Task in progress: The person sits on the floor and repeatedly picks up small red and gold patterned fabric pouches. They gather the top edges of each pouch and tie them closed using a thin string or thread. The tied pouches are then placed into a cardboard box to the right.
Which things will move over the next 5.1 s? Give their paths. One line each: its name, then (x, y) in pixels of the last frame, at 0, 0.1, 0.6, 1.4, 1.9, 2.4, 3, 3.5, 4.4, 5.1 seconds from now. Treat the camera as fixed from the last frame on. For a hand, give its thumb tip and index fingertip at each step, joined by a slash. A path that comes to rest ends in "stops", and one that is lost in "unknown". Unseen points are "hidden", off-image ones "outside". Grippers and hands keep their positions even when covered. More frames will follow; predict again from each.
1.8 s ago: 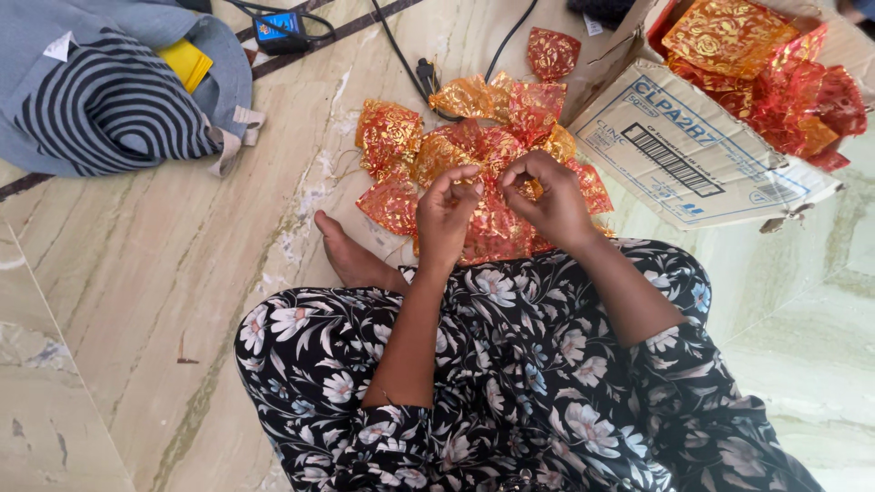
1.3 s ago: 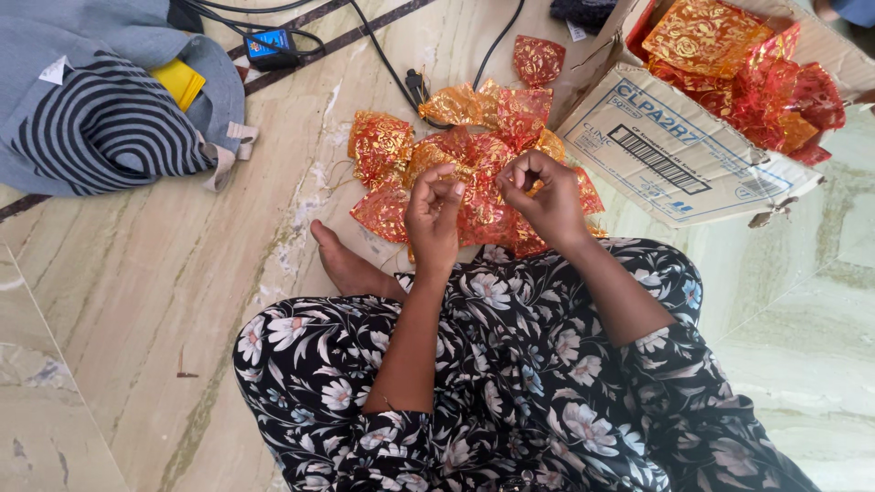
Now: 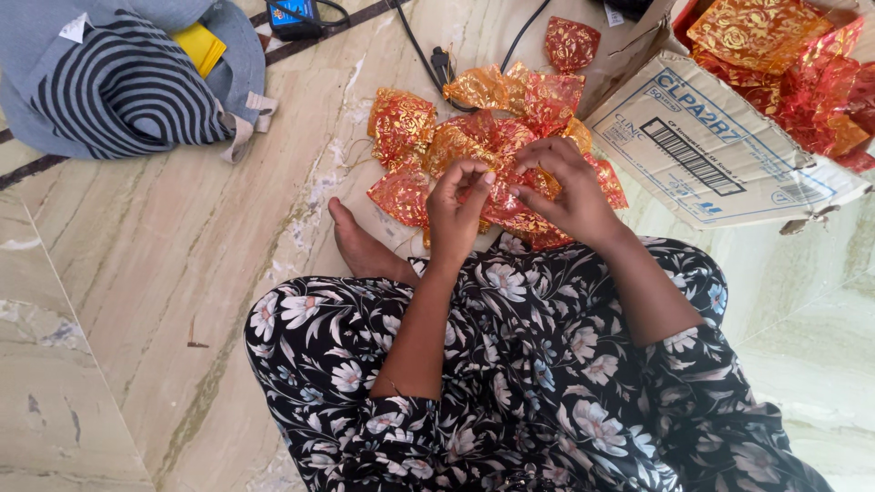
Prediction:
red and gold fabric pouch: (509, 202) (508, 203) (511, 207) (526, 226) (561, 229) (513, 219) (502, 233) (525, 195) hidden hidden
left hand: (490, 176)/(488, 173) (487, 175)/(485, 172) (482, 172)/(470, 159) (509, 190)/(508, 188) (511, 190)/(512, 214) (490, 161)/(497, 168) (482, 155)/(494, 154) (467, 156)/(463, 145) (599, 257)/(591, 231) (596, 259)/(592, 234)
right hand: (514, 193)/(520, 165) (517, 193)/(521, 171) (531, 173)/(535, 179) (556, 157)/(535, 175) (574, 133)/(568, 170) (518, 170)/(543, 189) (528, 179)/(542, 198) (550, 158)/(550, 158) (741, 115)/(739, 104) (729, 118)/(727, 103)

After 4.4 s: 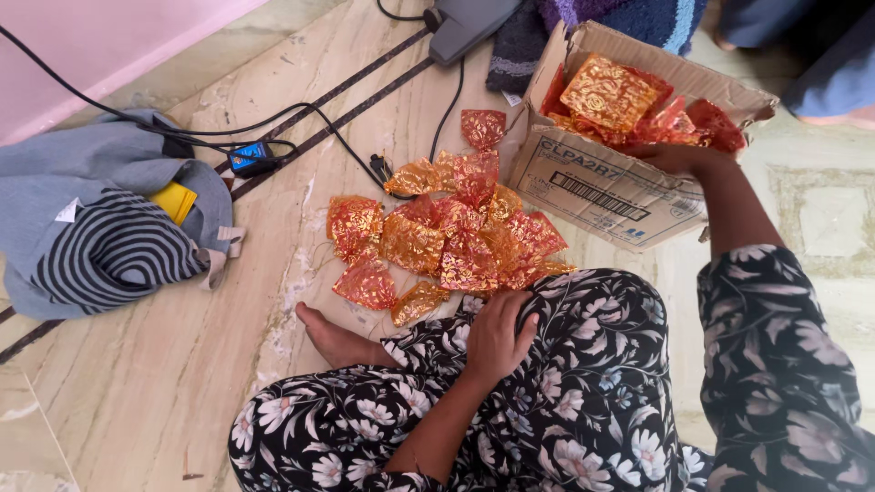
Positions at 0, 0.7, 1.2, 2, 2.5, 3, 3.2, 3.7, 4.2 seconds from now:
red and gold fabric pouch: (469, 262) (469, 262) (469, 262) (459, 228) (417, 265) (427, 283) (431, 288) (423, 287) (435, 331)
left hand: (535, 314)/(524, 292) (532, 317)/(524, 295) (500, 307)/(489, 300) (455, 280)/(446, 263) (390, 282)/(389, 271) (412, 290)/(404, 283) (422, 296)/(412, 284) (404, 288)/(398, 290) (412, 291)/(405, 290)
right hand: (627, 162)/(626, 153) (622, 165)/(618, 154) (520, 171)/(522, 164) (460, 223)/(467, 210) (450, 279)/(444, 270) (459, 269)/(454, 256) (450, 280)/(451, 276) (472, 259)/(478, 241) (460, 268)/(446, 277)

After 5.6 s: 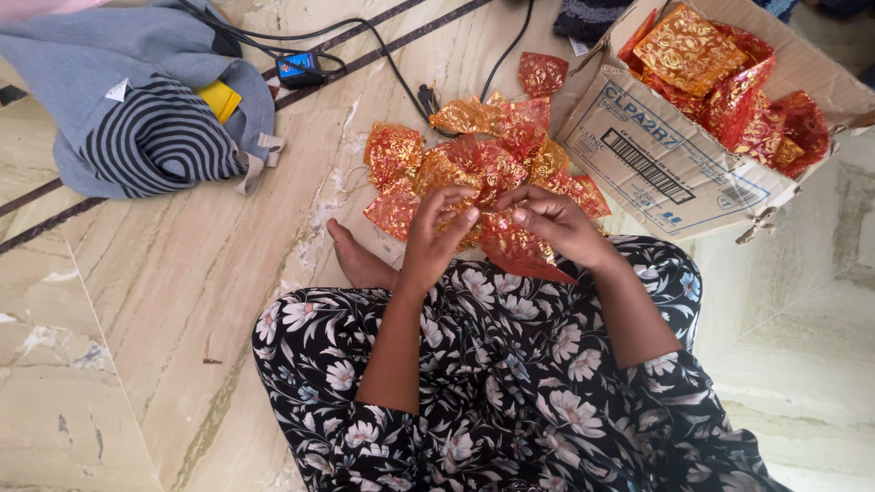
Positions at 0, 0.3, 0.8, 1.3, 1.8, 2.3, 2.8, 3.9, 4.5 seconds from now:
red and gold fabric pouch: (520, 249) (524, 264) (487, 256) (629, 187) (773, 117) (760, 131) hidden hidden hidden
orange and gold fabric pouch: hidden hidden hidden (538, 211) (538, 211) (538, 211) (538, 211) (495, 226) (493, 200)
left hand: (473, 213)/(473, 202) (485, 217)/(498, 218) (459, 200)/(463, 201) (502, 229)/(490, 208) (516, 255)/(507, 232) (517, 257)/(503, 238) (512, 256)/(501, 237) (483, 217)/(479, 204) (479, 200)/(478, 183)

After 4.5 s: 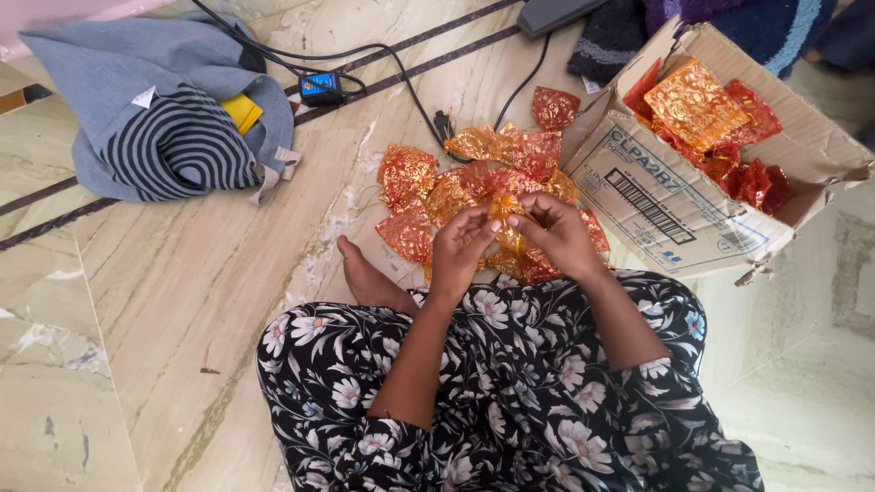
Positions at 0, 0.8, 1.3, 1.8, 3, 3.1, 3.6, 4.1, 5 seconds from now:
orange and gold fabric pouch: (506, 225) (500, 217) (508, 237) (512, 257) (544, 285) (548, 287) (565, 183) (787, 124) (756, 143)
left hand: (494, 225)/(493, 209) (470, 208)/(472, 208) (492, 219)/(492, 220) (492, 213)/(480, 195) (487, 226)/(496, 246) (485, 227)/(495, 241) (490, 224)/(484, 209) (514, 275)/(506, 242) (512, 273)/(508, 264)
right hand: (514, 220)/(513, 213) (528, 204)/(530, 206) (521, 213)/(517, 218) (524, 215)/(517, 221) (576, 203)/(548, 235) (563, 207)/(535, 228) (609, 166)/(602, 167) (758, 183)/(784, 155) (507, 165)/(510, 136)

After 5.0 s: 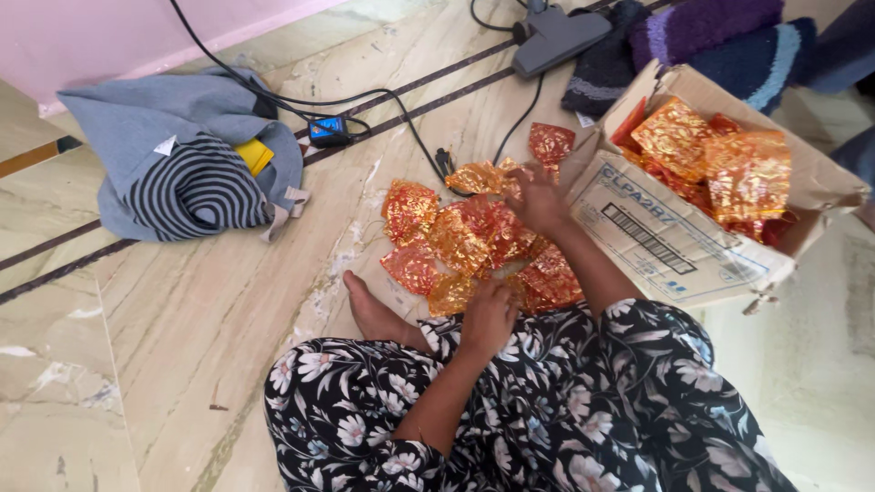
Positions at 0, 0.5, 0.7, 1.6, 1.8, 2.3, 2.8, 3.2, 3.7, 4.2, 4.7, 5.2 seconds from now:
red and gold fabric pouch: (550, 145) (550, 145) (533, 144) (500, 276) (507, 288) (507, 289) (508, 298) (513, 318) (560, 320) (554, 346) (520, 334) (522, 319)
left hand: (516, 304)/(512, 295) (525, 306)/(520, 301) (527, 302)/(523, 299) (484, 262)/(476, 237) (503, 271)/(499, 250) (484, 258)/(488, 256) (507, 277)/(507, 258) (508, 281)/(510, 274) (513, 289)/(509, 301) (529, 301)/(526, 311) (503, 285)/(492, 296) (487, 263)/(493, 274)
right hand: (508, 198)/(510, 171) (527, 169)/(535, 159) (527, 163)/(537, 159) (526, 270)/(516, 257) (522, 269)/(513, 261) (536, 258)/(536, 260) (536, 266)/(537, 256) (533, 270)/(529, 273) (574, 245)/(565, 265) (580, 249)/(565, 276) (583, 247)/(553, 267) (589, 252)/(565, 257)

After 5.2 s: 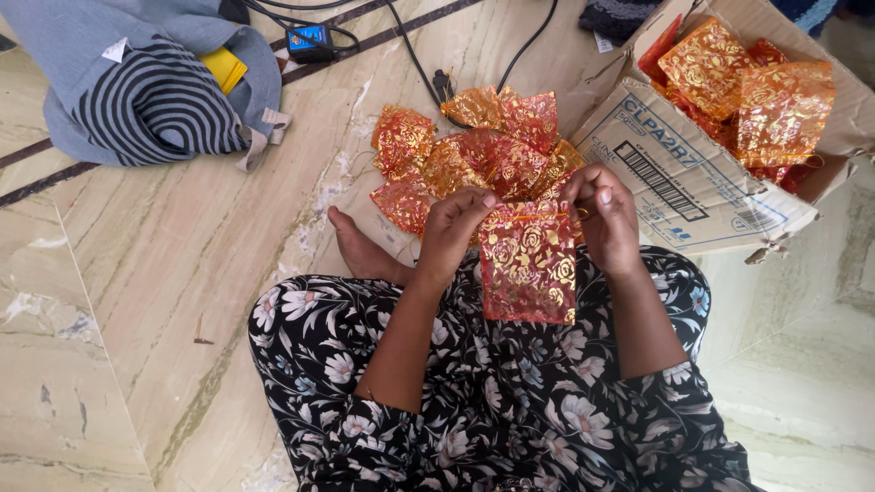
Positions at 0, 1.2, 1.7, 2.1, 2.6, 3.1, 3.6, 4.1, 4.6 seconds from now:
red and gold fabric pouch: (528, 262) (533, 256) (521, 231) (525, 210) (529, 222) (536, 208) stops
left hand: (489, 200)/(495, 213) (483, 196)/(487, 211) (496, 204)/(484, 184) (500, 208)/(494, 174) (485, 197)/(493, 192) (475, 192)/(487, 184) (466, 184)/(477, 178) (483, 196)/(485, 180) (478, 194)/(482, 179)
right hand: (607, 191)/(577, 196) (594, 192)/(583, 201) (559, 194)/(581, 174) (547, 195)/(570, 158) (571, 182)/(575, 165) (580, 177)/(583, 166) (590, 172)/(585, 168) (593, 172)/(585, 170) (606, 169)/(594, 170)

